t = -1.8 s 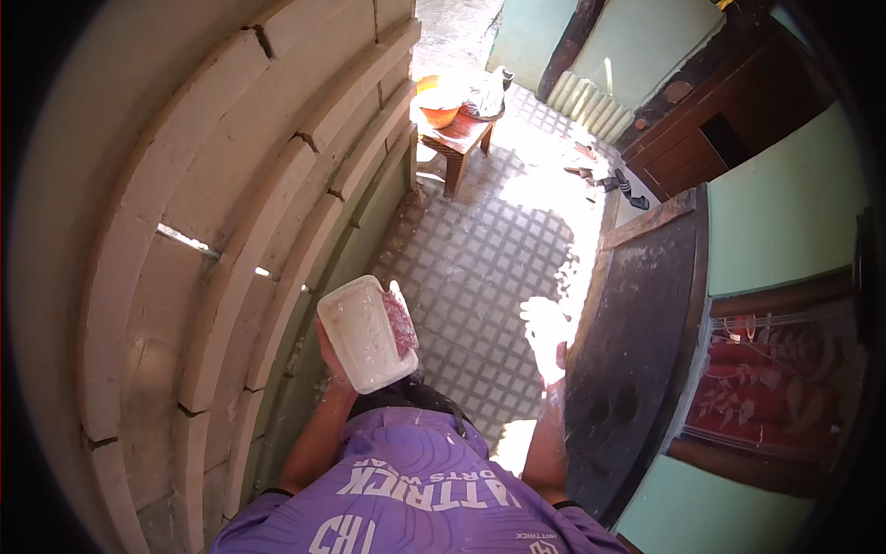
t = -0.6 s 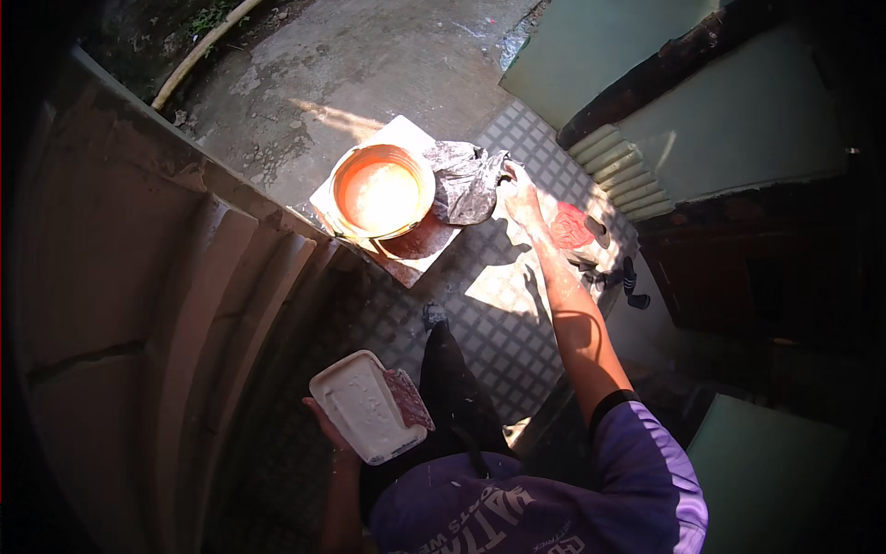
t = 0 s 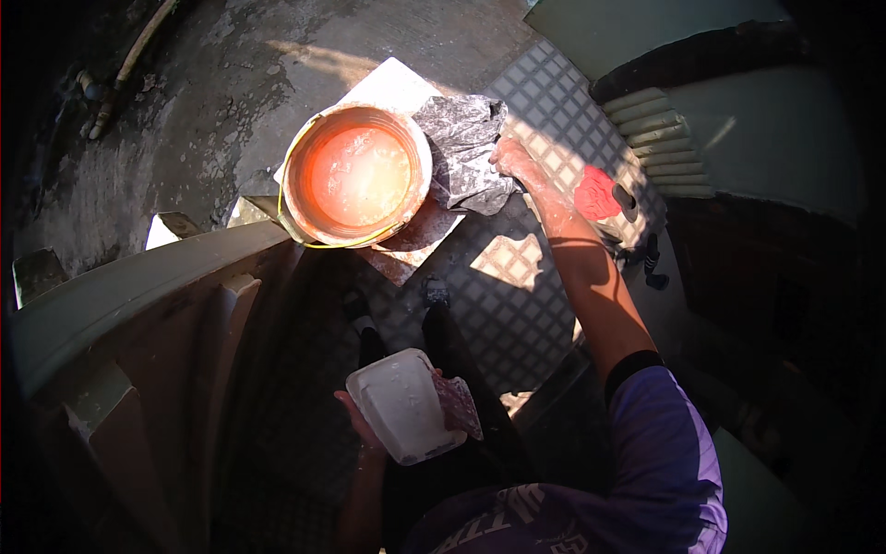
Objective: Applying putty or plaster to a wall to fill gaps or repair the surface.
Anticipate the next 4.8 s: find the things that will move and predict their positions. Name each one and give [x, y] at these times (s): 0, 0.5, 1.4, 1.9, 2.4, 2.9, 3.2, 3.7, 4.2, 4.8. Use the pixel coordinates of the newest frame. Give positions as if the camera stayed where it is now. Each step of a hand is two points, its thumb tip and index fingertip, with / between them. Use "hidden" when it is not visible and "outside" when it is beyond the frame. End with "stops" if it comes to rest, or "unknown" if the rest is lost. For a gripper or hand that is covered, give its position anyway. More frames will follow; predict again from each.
white rectangular plastic tub: [404, 407] [407, 394] [394, 379] [459, 324] [482, 363] [468, 366] [465, 381] [391, 410] [399, 458] [396, 474]
red putty scraper: [457, 406] [458, 393] [443, 368] [528, 317] [566, 374] [550, 363] [547, 365] [443, 380] [443, 441] [437, 455]
black plastic bag of powder: [465, 152] [473, 144] [486, 158] [486, 158] [486, 158] [486, 158] [486, 158] [486, 158] [467, 141] [461, 141]
left hand: [334, 397]/[383, 368] [336, 386]/[390, 358] [322, 377]/[363, 342] [360, 323]/[431, 277] [342, 372]/[467, 287] [326, 387]/[427, 303] [329, 406]/[424, 322] [305, 431]/[347, 367] [326, 471]/[372, 414] [330, 488]/[372, 433]
right hand: [487, 164]/[492, 162] [456, 163]/[459, 165] [493, 173]/[489, 161] [519, 317]/[502, 285] [559, 400]/[513, 394] [512, 447]/[461, 438] [485, 457]/[437, 438] [548, 157]/[541, 155] [463, 166]/[457, 160] [469, 173]/[459, 157]

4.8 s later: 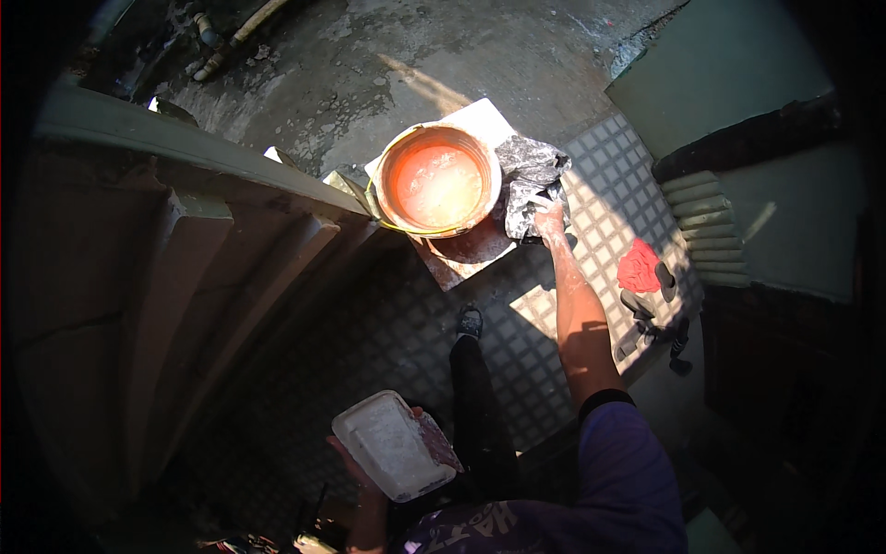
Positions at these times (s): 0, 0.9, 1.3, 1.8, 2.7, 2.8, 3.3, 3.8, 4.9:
white rectangular plastic tub: [392, 446] [341, 488] [301, 531] [266, 537] [202, 508] [199, 512] [195, 524] [196, 524] [188, 511]
red putty scraper: [436, 440] [366, 467] [288, 535] outside [194, 535] [192, 532] [193, 546] [188, 539] [180, 524]
black plastic bag of powder: [532, 184] [540, 212] stops
left hand: [325, 438]/[384, 402] [288, 494]/[316, 455] [276, 536]/[279, 509] [264, 546]/[249, 526] [209, 526]/[197, 501] [204, 527]/[193, 504] [199, 536]/[191, 515] [192, 528]/[185, 513] [181, 516]/[178, 496]
right hand: [532, 216]/[526, 201] [566, 236]/[579, 206] [302, 545]/[280, 527] outside [194, 532]/[184, 530] [196, 533]/[185, 530] [200, 550]/[190, 545] [196, 545]/[182, 535] [187, 528]/[170, 518]

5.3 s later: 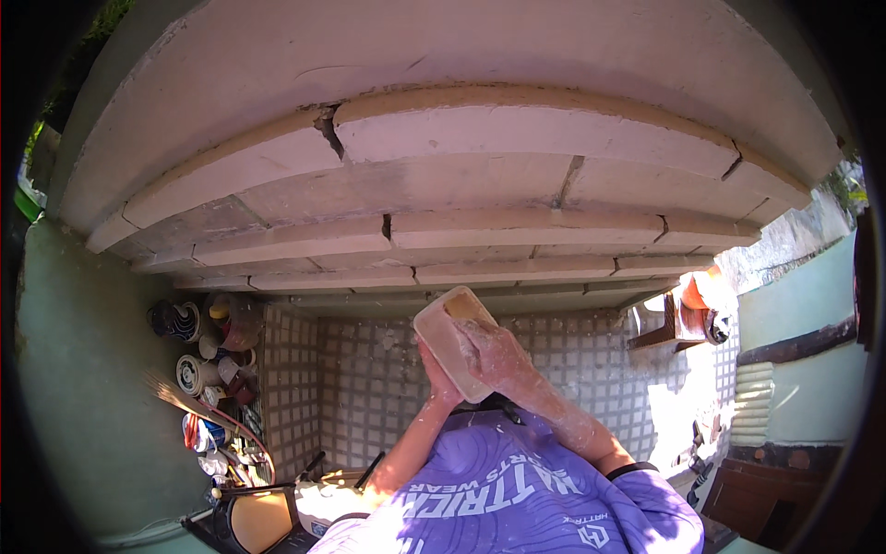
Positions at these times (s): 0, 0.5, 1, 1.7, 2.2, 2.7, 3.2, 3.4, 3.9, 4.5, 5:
white rectangular plastic tub: [460, 341] [460, 317] [449, 313] [430, 334] [445, 356] [450, 379] [429, 379] [410, 375] [368, 365] [370, 356] [395, 363]
red putty scraper: [464, 339] [465, 310] [440, 309] [436, 339] [476, 357] [474, 377] [431, 380] [392, 391] [355, 385] [341, 372] [399, 362]
left hand: [411, 338]/[446, 313] [416, 305]/[447, 290] [412, 282]/[451, 282] [395, 304]/[442, 303] [401, 333]/[449, 319] [399, 364]/[444, 341] [384, 363]/[422, 344] [367, 362]/[407, 345] [328, 340]/[370, 335] [328, 336]/[374, 327] [356, 335]/[403, 327]
right hand: [464, 351]/[452, 324] [467, 323]/[458, 294] [440, 323]/[446, 288] [432, 344]/[437, 313] [462, 366]/[458, 336] [466, 387]/[461, 355] [428, 391]/[422, 360] [393, 401]/[386, 369] [352, 393]/[355, 369] [338, 379]/[344, 360] [401, 371]/[397, 337]

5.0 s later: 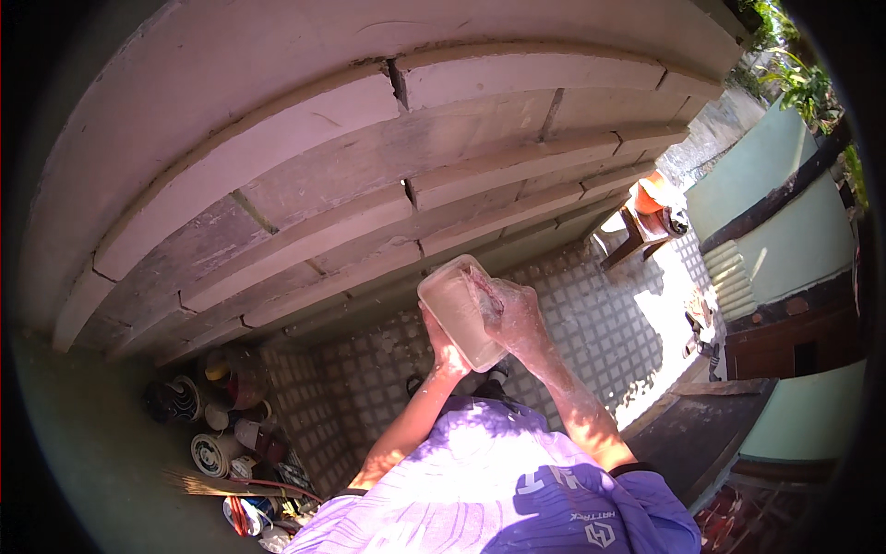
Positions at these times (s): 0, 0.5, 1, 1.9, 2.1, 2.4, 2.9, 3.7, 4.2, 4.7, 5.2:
white rectangular plastic tub: [465, 312] [474, 301] [455, 308] [427, 313] [424, 318] [400, 331] [385, 327] [355, 345] [314, 339] [302, 340] [312, 335]
red putty scraper: [483, 296] [494, 299] [493, 292] [444, 312] [451, 307] [435, 308] [436, 290] [457, 192] [372, 188] [389, 184] [393, 179]
left hand: [417, 300]/[458, 276] [426, 298]/[465, 272] [407, 303]/[447, 271] [378, 312]/[416, 280] [372, 313]/[411, 282] [346, 324]/[391, 291] [405, 336]/[400, 287] [315, 338]/[339, 315] [277, 325]/[307, 307] stops
right hand: [486, 307]/[475, 273] [494, 307]/[485, 284] [490, 300]/[482, 277] [446, 319]/[438, 287] [441, 319]/[437, 291] [439, 308]/[440, 298] [445, 298]/[449, 284] [461, 210]/[470, 186] [375, 211]/[386, 169] [404, 214]/[398, 172] [408, 211]/[411, 159]

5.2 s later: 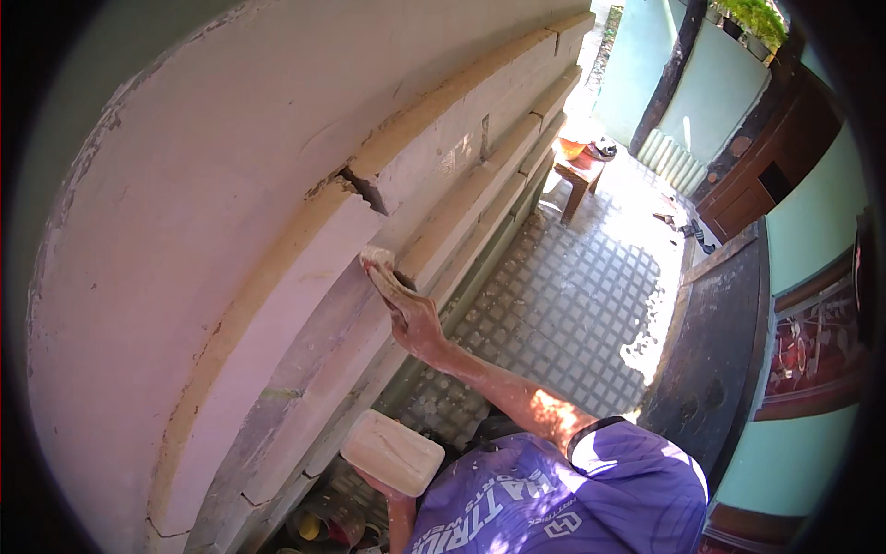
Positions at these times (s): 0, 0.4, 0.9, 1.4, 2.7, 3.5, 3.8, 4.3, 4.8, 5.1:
white rectangular plastic tub: [392, 453] [410, 443] [421, 436] [426, 434] [394, 458] [396, 458] [401, 454] [412, 444] [437, 433] [434, 433]
red putty scraper: [383, 277] [440, 184] [454, 167] [472, 177] [475, 174] [363, 286] [449, 187] [491, 144] [488, 147] [409, 256]
left hand: [351, 461]/[368, 425] [370, 454]/[386, 419] [380, 444]/[397, 409] [383, 448]/[395, 409] [354, 468]/[369, 433] [353, 468]/[372, 433] [360, 467]/[378, 430] [369, 461]/[385, 423] [396, 447]/[417, 403] [396, 449]/[414, 407]
right hand: [413, 298]/[393, 250] [435, 215]/[436, 166] [445, 201]/[451, 165] [484, 164]/[477, 165] [455, 212]/[447, 186] [392, 308]/[373, 258] [443, 225]/[450, 173] [480, 180]/[487, 136] [477, 196]/[478, 149] [443, 259]/[428, 219]

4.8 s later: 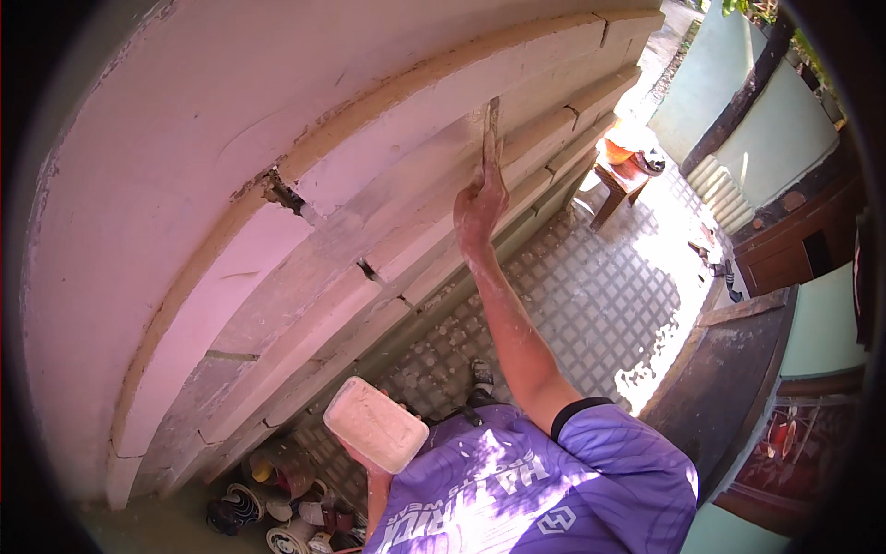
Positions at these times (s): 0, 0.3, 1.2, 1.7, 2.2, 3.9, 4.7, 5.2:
white rectangular plastic tub: [375, 425] [374, 423] [354, 429] [342, 433] [324, 434] [364, 425] [373, 426] [353, 428]
red putty scraper: [489, 141] [370, 251] [454, 153] [366, 221] [367, 226] [425, 177] [332, 307] [322, 284]
left hand: [332, 428]/[364, 392] [334, 429]/[362, 394] [315, 434]/[342, 399] [302, 434]/[331, 404] [286, 428]/[315, 403] [325, 433]/[345, 398] [334, 436]/[352, 401] [315, 427]/[339, 401]
right hand: [467, 194]/[475, 143] [411, 259]/[392, 217] [447, 182]/[455, 140] [377, 251]/[369, 201] [373, 263]/[364, 210] [423, 209]/[420, 157] [373, 318]/[333, 307] [341, 314]/[333, 272]

